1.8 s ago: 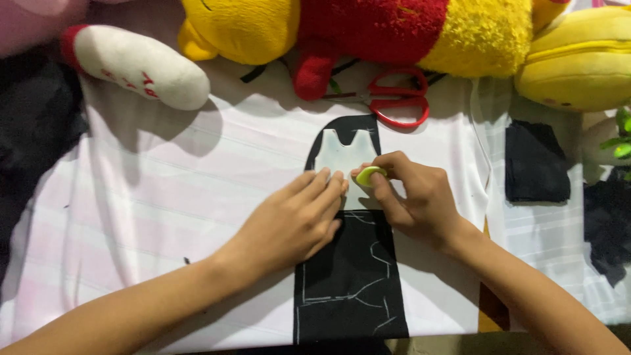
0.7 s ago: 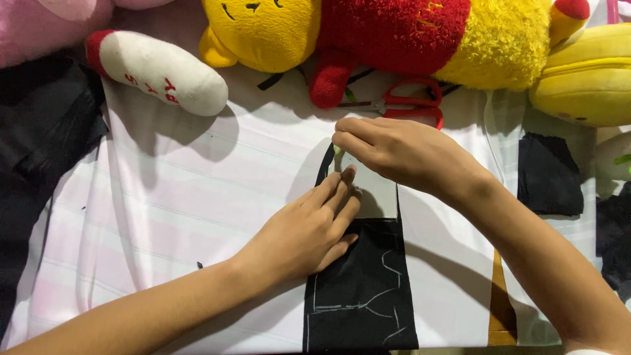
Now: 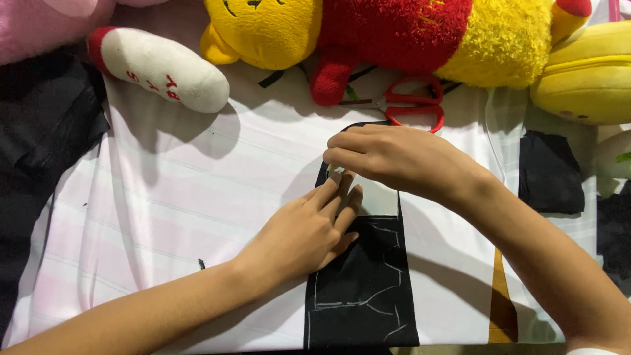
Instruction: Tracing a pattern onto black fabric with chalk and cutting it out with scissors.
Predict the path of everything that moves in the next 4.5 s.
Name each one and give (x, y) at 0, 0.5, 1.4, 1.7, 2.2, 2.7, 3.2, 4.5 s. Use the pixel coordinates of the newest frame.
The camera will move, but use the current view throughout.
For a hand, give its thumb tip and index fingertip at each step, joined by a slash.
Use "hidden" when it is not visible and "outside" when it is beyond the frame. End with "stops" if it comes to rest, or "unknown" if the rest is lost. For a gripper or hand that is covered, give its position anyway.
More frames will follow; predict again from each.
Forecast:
yellow-green tailor's chalk: (333, 170) (347, 127) (346, 132) (363, 124) (359, 131) (358, 142) (367, 146) (419, 185)
left hand: (359, 237)/(357, 187) (357, 236)/(356, 188) (358, 235)/(359, 188) (358, 234)/(358, 187) (358, 234)/(359, 188) (357, 232)/(357, 189) (355, 234)/(357, 187) (337, 188)/(342, 154)
right hand: (363, 162)/(338, 164) (357, 126)/(346, 121) (357, 133)/(349, 125) (365, 125)/(371, 126) (358, 124)/(363, 133) (361, 140)/(369, 147) (389, 148)/(371, 143) (413, 181)/(403, 177)

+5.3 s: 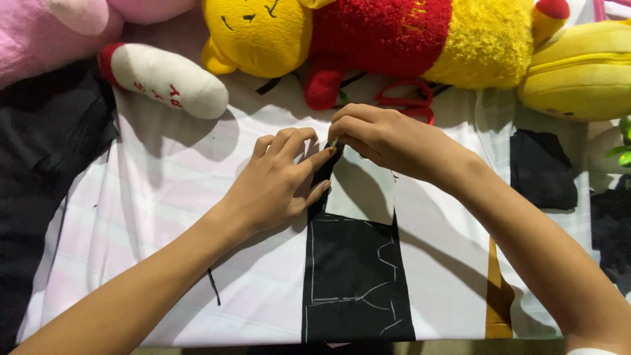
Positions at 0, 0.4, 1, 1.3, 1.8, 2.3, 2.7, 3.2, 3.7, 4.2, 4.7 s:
yellow-green tailor's chalk: (335, 142) (333, 144) (348, 132) (352, 130) (349, 128) (408, 167) (415, 182) (466, 151) (446, 160) (424, 164) (411, 172)
white paper pattern template: (362, 185) (362, 185) (362, 185) (362, 185) (362, 185) (362, 185) (365, 185) (417, 152) (415, 170) (403, 179) (416, 187)
left hand: (327, 184)/(330, 152) (328, 184)/(329, 152) (329, 184)/(332, 153) (328, 184)/(334, 157) (328, 185)/(334, 158) (337, 201)/(343, 165) (342, 218)/(350, 182) (337, 213)/(343, 166) (324, 171)/(334, 164) (312, 170)/(323, 152) (319, 178)/(336, 168)
right hand: (344, 139)/(342, 138) (337, 141)/(341, 140) (352, 130)/(346, 123) (349, 128)/(349, 119) (345, 126)/(349, 117) (407, 170)/(405, 164) (377, 193)/(400, 159) (434, 146)/(437, 146) (423, 155)/(447, 144) (419, 174)/(417, 140) (367, 204)/(381, 176)

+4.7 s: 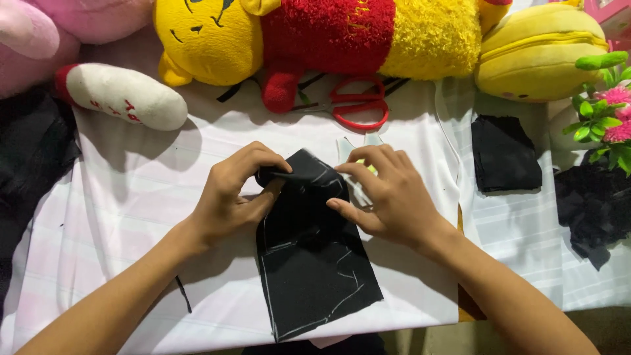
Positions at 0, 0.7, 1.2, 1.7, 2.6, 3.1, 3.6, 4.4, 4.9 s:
chalk-marked black fabric: (314, 237) (337, 192) (314, 200) (316, 202) (311, 202) (309, 199) (299, 197) stops
red-handled scissors: (335, 105) (335, 105) (335, 105) (335, 105) (335, 105) (335, 104) (361, 148) (372, 177) (365, 181)
left hand: (279, 179)/(291, 167) (302, 192)/(297, 147) (293, 175)/(269, 109) (292, 167)/(307, 156) (302, 158)/(311, 145) (300, 162)/(285, 139) (297, 154)/(293, 134) (291, 149)/(275, 123) (303, 166)/(294, 131)
right hand: (329, 199)/(340, 171) (359, 206)/(354, 140) (343, 211)/(332, 141) (345, 196)/(335, 138) (368, 138)/(369, 138) (356, 114)/(361, 92) (370, 168)/(375, 155) (367, 197)/(387, 201) (361, 205)/(390, 205)

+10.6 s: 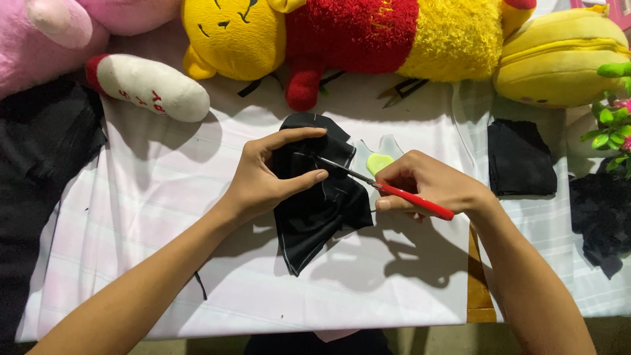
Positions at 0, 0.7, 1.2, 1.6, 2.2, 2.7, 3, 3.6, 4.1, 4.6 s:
left hand: (325, 173)/(323, 126) (325, 175)/(323, 126) (322, 164)/(321, 129) (322, 168)/(321, 135) (325, 171)/(325, 133) (325, 175)/(326, 134) (325, 175)/(326, 134) (323, 168)/(325, 131) (322, 165)/(320, 128) (312, 156)/(301, 118)

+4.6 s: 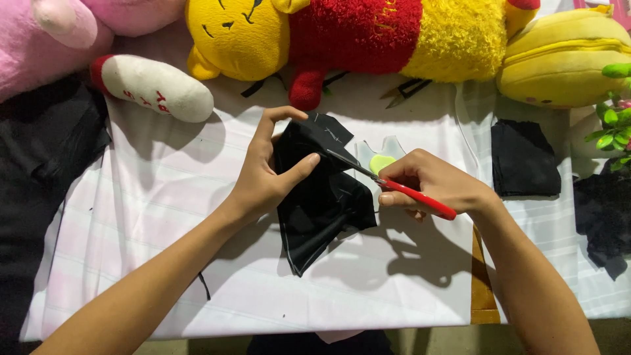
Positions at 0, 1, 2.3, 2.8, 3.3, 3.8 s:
left hand: (317, 156)/(306, 118) (312, 154)/(304, 115) (322, 162)/(307, 110) (329, 179)/(328, 125) stops

